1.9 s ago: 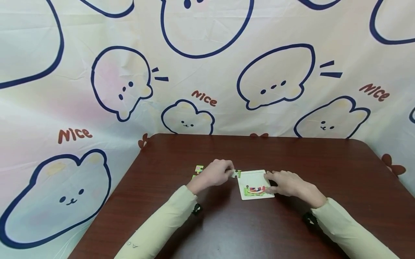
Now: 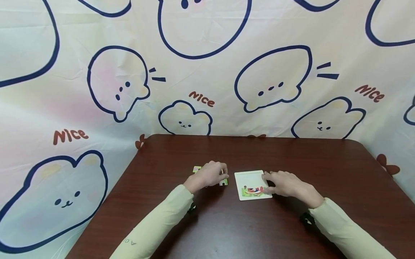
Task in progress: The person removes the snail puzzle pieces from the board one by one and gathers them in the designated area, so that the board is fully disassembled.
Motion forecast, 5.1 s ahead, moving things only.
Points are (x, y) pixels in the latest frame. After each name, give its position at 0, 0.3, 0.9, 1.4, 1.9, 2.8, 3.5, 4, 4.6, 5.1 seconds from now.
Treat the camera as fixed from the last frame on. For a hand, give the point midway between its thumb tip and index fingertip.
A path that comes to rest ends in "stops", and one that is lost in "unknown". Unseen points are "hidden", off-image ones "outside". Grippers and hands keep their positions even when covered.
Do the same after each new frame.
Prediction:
green corner puzzle piece: (246, 191) (246, 191) (246, 191) (246, 192) (246, 192) (245, 192) (234, 184) (223, 182) (201, 188) (186, 191)
left hand: (223, 176) (232, 180) (243, 189) (242, 192) (241, 192) (242, 189) (232, 181) (220, 179) (198, 184) (184, 187)

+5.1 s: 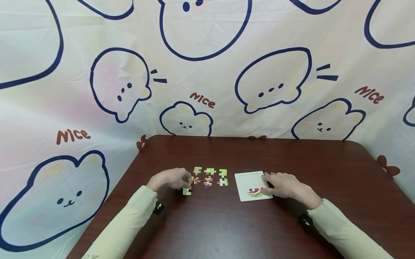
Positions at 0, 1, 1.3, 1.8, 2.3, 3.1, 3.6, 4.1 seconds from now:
left hand: (184, 186) (190, 188) (191, 187) (199, 178) (218, 175) (244, 181) (249, 188) (247, 195)

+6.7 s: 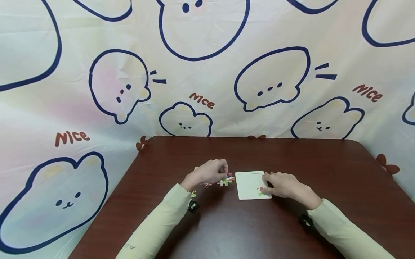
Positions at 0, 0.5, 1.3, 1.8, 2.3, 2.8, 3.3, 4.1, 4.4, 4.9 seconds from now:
purple, red and green edge puzzle piece: (228, 178) (217, 178) (209, 191) stops
left hand: (222, 176) (214, 178) (202, 189) (204, 190) (202, 191) (212, 177) (235, 177) (255, 191) (257, 191) (260, 191)

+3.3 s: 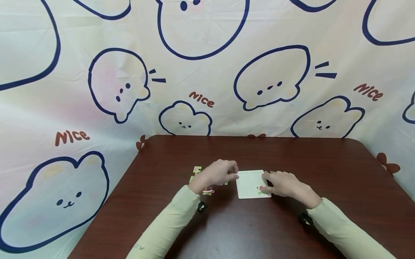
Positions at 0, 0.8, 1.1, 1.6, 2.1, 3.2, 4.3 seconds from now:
white, green and red corner puzzle piece: (261, 190) (261, 190) (261, 190) (262, 190) (263, 189) (238, 183) (225, 192)
left hand: (234, 176) (254, 189) (256, 190) (259, 190) (256, 186) (236, 179) (221, 189)

